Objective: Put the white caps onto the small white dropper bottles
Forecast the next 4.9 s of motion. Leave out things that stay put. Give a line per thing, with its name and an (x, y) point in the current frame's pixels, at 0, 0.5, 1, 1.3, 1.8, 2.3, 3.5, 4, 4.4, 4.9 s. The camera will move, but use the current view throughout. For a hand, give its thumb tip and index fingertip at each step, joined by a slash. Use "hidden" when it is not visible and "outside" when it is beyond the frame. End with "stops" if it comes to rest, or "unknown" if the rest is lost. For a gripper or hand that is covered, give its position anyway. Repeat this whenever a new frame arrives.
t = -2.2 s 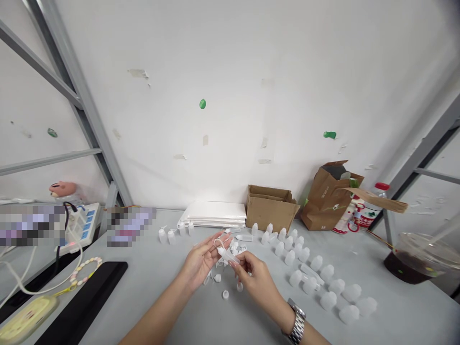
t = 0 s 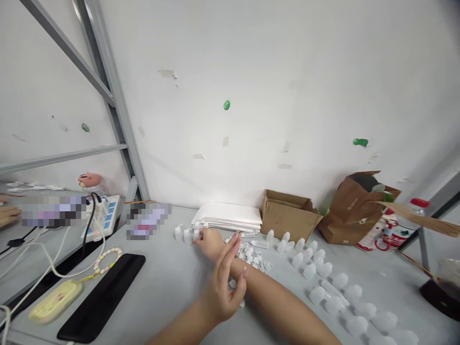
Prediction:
small white dropper bottle: hidden hidden hidden (268, 236) (255, 259) (252, 257) (245, 266) (250, 266) (249, 262) (251, 266)
left hand: (240, 272)/(238, 245) (240, 274)/(253, 257) (246, 278)/(261, 264) (236, 251)/(238, 246) (238, 266)/(241, 266) (235, 242)/(233, 244) (242, 245)/(242, 251) (248, 252)/(251, 254) (244, 250)/(250, 249) (246, 255)/(251, 252)
right hand: (196, 240)/(199, 246) (222, 231)/(223, 233) (269, 234)/(272, 234) (265, 233)/(268, 235) (253, 264)/(253, 260) (248, 264)/(248, 255) (242, 272)/(241, 270) (246, 271)/(249, 273) stops

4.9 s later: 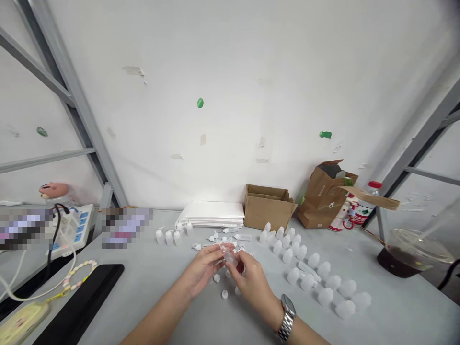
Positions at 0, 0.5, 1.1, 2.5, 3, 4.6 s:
left hand: (226, 248)/(231, 245) (227, 250)/(234, 246) (225, 246)/(234, 246) (222, 240)/(231, 242) (221, 239)/(232, 239) (225, 246)/(233, 242)
right hand: (227, 261)/(230, 266) (229, 262)/(230, 267) (230, 257)/(226, 272) (227, 259)/(223, 271) (234, 253)/(223, 266) (229, 264)/(227, 263)

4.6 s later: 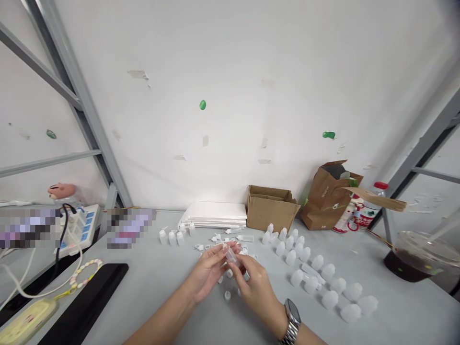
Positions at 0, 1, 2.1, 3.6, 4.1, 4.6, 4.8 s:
right hand: (232, 265)/(229, 264) (238, 252)/(231, 268) (233, 255)/(235, 268) (234, 254)/(233, 270) (232, 258)/(229, 262) (235, 251)/(229, 266) (235, 254)/(227, 268)

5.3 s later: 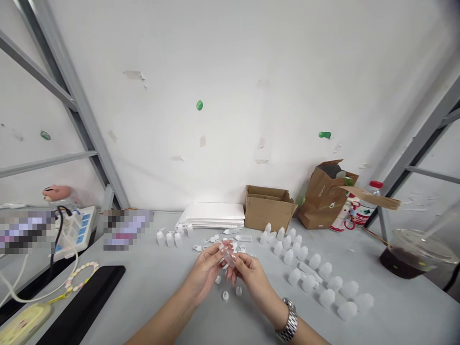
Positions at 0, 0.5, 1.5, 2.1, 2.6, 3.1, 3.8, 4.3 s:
small white dropper bottle: (228, 256) (230, 255) (227, 253) (232, 248) (241, 240) (234, 246) (229, 255) (229, 256)
small white cap: (218, 280) (218, 280) (218, 280) (218, 280) (218, 279) (202, 283) stops
left hand: (226, 248)/(232, 243) (227, 248)/(231, 241) (228, 250)/(231, 240) (225, 246)/(231, 239) (219, 285)/(222, 279) (220, 243)/(220, 242) (219, 240)/(221, 243) (219, 240)/(224, 239)
right hand: (233, 253)/(229, 270) (235, 249)/(229, 267) (229, 260)/(229, 264) (234, 254)/(235, 258) (241, 245)/(242, 249) (234, 253)/(236, 253) (230, 262)/(234, 264) (233, 263)/(232, 262)

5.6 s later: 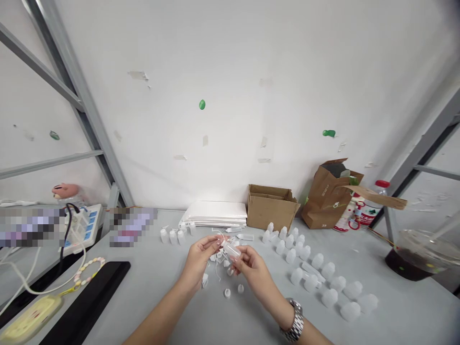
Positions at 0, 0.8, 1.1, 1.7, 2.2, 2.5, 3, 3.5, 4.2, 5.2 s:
left hand: (222, 240)/(225, 237) (223, 241)/(224, 240) (222, 241)/(223, 241) (228, 250)/(230, 246) (221, 240)/(221, 246) (217, 234)/(217, 224) (212, 233)/(215, 228) (215, 238)/(218, 232) (218, 239)/(221, 234) (216, 239)/(217, 233)
right hand: (233, 254)/(232, 254) (238, 248)/(232, 261) (236, 252)/(235, 262) (239, 248)/(237, 264) (233, 263)/(231, 263) (232, 258)/(234, 265) (233, 255)/(236, 264) (232, 257)/(235, 270) stops

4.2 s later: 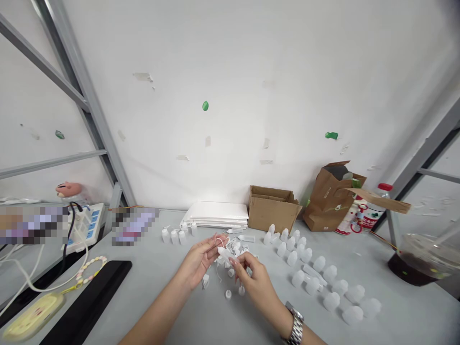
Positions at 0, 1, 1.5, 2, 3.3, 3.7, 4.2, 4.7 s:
small white dropper bottle: (226, 256) (226, 255) (227, 256) (237, 239) (165, 249) stops
small white dropper bottle: (268, 239) (268, 239) (268, 239) (268, 239) hidden hidden hidden (241, 245)
left hand: (219, 240)/(222, 235) (217, 240)/(218, 234) (220, 241)/(225, 238) (212, 233)/(216, 224) (201, 232)/(202, 225) (228, 263)/(227, 258) (224, 259)/(227, 256) (224, 240)/(225, 231)
right hand: (233, 259)/(236, 273) (231, 262)/(234, 273) (232, 263)/(234, 272) (237, 242)/(237, 240) (243, 235)/(237, 235) (257, 246)/(249, 244) (255, 242)/(250, 240) (245, 247)/(241, 243)

